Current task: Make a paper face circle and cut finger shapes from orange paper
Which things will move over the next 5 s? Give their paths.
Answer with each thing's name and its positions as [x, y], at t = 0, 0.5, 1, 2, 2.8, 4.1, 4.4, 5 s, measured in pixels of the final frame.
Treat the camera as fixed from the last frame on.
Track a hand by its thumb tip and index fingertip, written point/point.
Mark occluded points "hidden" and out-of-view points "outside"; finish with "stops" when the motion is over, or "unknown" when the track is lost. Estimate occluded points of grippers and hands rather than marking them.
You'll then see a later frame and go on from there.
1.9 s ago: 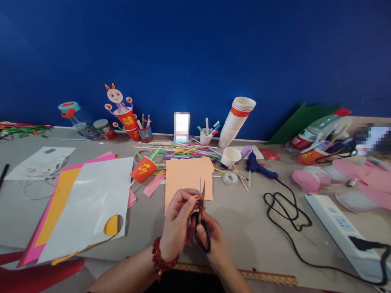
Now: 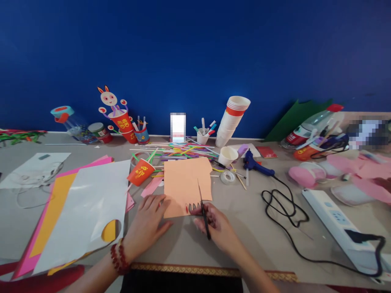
black-handled scissors: [203, 212] [208, 207] [204, 206] [217, 235] [204, 226] stops
light orange paper sheet: [188, 186] [188, 186] [186, 188] [165, 172] [177, 176] [179, 177] [181, 179] [183, 177]
left hand: [169, 217]/[171, 203] [172, 214]/[174, 203] [172, 211]/[173, 204] [178, 200]/[189, 207] [187, 206]/[195, 215] [184, 206]/[193, 219] stops
right hand: [193, 219]/[196, 213] [197, 209]/[199, 206] [192, 211]/[194, 204] [213, 249]/[207, 240] [203, 237]/[197, 242] [204, 241]/[205, 249] [205, 242]/[206, 250] [205, 242]/[208, 249]

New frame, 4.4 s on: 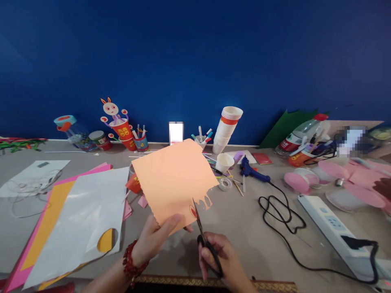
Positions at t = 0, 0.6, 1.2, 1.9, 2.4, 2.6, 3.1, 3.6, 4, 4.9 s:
black-handled scissors: [202, 234] [203, 234] [203, 235] [203, 235] [206, 236] [206, 236] [208, 235] [208, 234] [205, 244] [205, 241]
light orange paper sheet: [175, 182] [177, 181] [179, 182] [181, 183] [185, 183] [186, 183] [189, 183] [186, 180] [181, 187] [182, 188]
left hand: [180, 213]/[189, 225] [180, 213]/[188, 224] [179, 213]/[188, 223] [180, 212]/[189, 222] [181, 212]/[188, 217] [181, 212]/[188, 214] [179, 212]/[187, 214] [177, 209]/[184, 215] [180, 213]/[187, 214] [184, 213]/[189, 219]
right hand: [202, 249]/[203, 258] [202, 248]/[206, 257] [200, 248]/[207, 257] [201, 250]/[209, 260] [202, 250]/[216, 259] [202, 251]/[217, 259] [204, 248]/[223, 256] [203, 251]/[217, 255] [208, 267]/[211, 268] [204, 261]/[212, 261]

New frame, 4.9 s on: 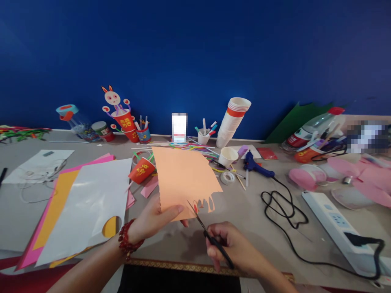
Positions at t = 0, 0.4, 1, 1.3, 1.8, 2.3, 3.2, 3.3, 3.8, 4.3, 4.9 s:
light orange paper sheet: [185, 180] [186, 179] [185, 178] [184, 178] [181, 177] [179, 177] stops
left hand: [186, 205]/[191, 210] [186, 205]/[191, 202] [186, 203]/[189, 198] [185, 202]/[191, 197] [185, 202]/[192, 210] [185, 201]/[193, 208] [186, 200]/[194, 208] [185, 200]/[192, 214] [184, 202]/[192, 218] [185, 204]/[194, 212] [177, 203]/[183, 188]
right hand: [206, 251]/[213, 250] [205, 252]/[214, 249] [203, 247]/[214, 246] [203, 245]/[214, 245] [205, 247]/[208, 250] [205, 244]/[208, 250] [202, 241]/[207, 248] [203, 241]/[206, 248] [202, 241]/[205, 248] [201, 242]/[206, 248] [205, 244]/[204, 247]

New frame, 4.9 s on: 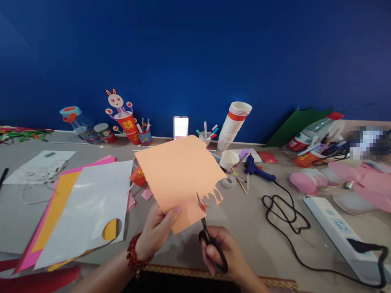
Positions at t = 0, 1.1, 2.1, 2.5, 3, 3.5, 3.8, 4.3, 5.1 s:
black-handled scissors: [205, 229] [205, 227] [202, 225] [203, 224] [202, 222] [202, 229] [217, 250] [222, 235] [206, 199]
light orange paper sheet: [180, 177] [178, 179] [180, 179] [182, 179] [183, 182] [187, 184] [187, 183] [191, 187] [194, 182]
small orange and red oval cutout: hidden hidden [201, 202] [204, 200] [203, 198] [200, 196] hidden hidden [189, 200]
left hand: [179, 206]/[185, 191] [183, 206]/[190, 196] [189, 209]/[191, 195] [191, 208]/[193, 197] [191, 204]/[191, 196] [189, 198]/[192, 192] [185, 199]/[185, 194] [186, 202]/[191, 216] [190, 196]/[190, 180]
right hand: [207, 248]/[205, 252] [204, 243]/[206, 250] [199, 236]/[200, 245] [198, 233]/[200, 245] [197, 227]/[198, 243] [199, 231]/[197, 247] [218, 264]/[216, 274] [224, 251]/[217, 257] [191, 204]/[198, 201]

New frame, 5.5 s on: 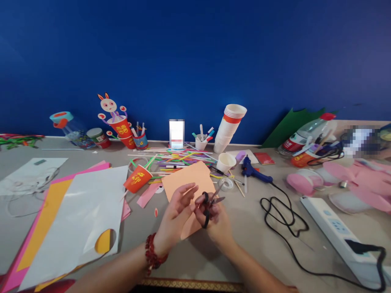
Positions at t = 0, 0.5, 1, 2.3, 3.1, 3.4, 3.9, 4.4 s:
black-handled scissors: [210, 204] [205, 209] [213, 205] [204, 216] [200, 218] stops
left hand: [196, 203]/[193, 190] [196, 202]/[195, 205] [195, 203]/[195, 208] [187, 198]/[188, 196] stops
right hand: [193, 207]/[199, 204] [194, 212]/[197, 208] [194, 212]/[199, 205] [202, 229]/[202, 235] [195, 226]/[198, 234] stops

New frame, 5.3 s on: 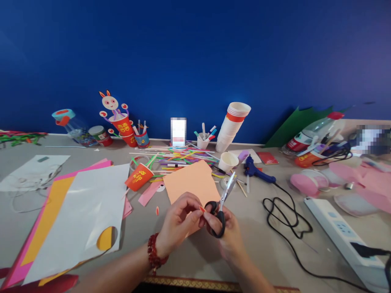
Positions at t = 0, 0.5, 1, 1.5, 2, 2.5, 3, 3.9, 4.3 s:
black-handled scissors: [221, 205] [209, 226] [208, 225] [207, 224] [209, 226] [208, 226] [209, 227] [247, 219] [238, 222]
right hand: [203, 212]/[205, 216] [208, 241]/[208, 242] [205, 240]/[207, 244] [203, 238]/[209, 244] [206, 241]/[211, 244] [200, 240]/[210, 243] [200, 238]/[212, 243] [253, 230]/[257, 223] [254, 234]/[252, 223]

